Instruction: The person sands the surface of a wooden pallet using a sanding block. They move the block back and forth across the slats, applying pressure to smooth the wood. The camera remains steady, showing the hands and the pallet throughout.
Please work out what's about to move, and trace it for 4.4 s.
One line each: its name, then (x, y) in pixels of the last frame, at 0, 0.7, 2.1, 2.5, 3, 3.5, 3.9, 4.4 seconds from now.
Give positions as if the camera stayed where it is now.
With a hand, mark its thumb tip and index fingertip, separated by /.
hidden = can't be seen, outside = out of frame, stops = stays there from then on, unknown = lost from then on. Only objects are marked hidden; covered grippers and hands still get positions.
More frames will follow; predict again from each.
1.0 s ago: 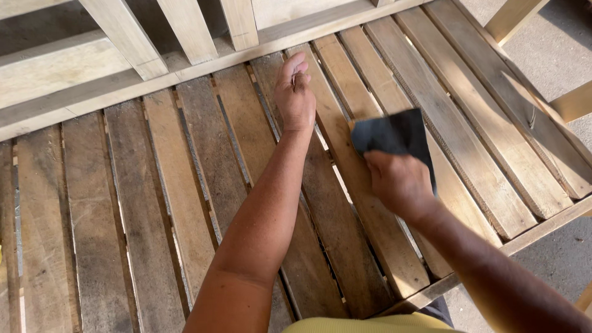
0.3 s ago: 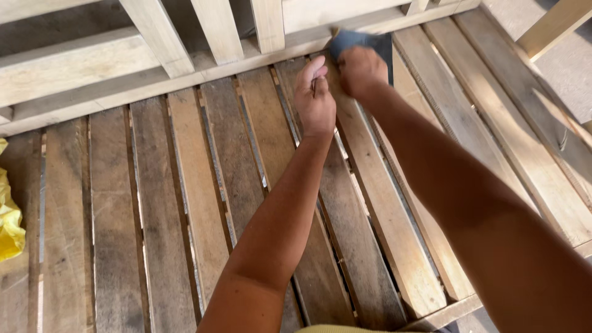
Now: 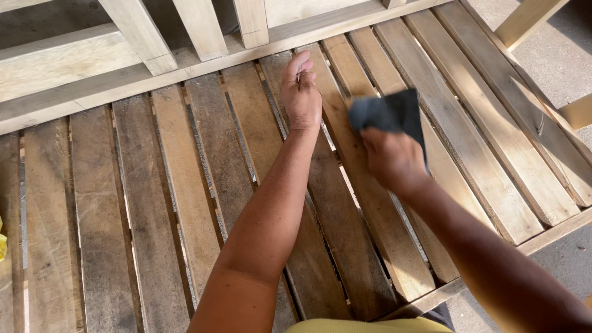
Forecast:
dark sandpaper-wrapped sanding block: (388, 117) (351, 51) (352, 59) (385, 125) (418, 200) (343, 48) (365, 94) (413, 192)
left hand: (307, 71)/(308, 55) (308, 70)/(312, 54) (304, 72)/(310, 58) (306, 73)/(310, 58) (294, 79)/(305, 61) stops
right hand: (368, 140)/(363, 137) (331, 70)/(329, 69) (333, 82)/(329, 82) (363, 146)/(358, 143) (393, 227)/(387, 220) (320, 68)/(317, 66) (347, 118)/(343, 118) (395, 219)/(386, 211)

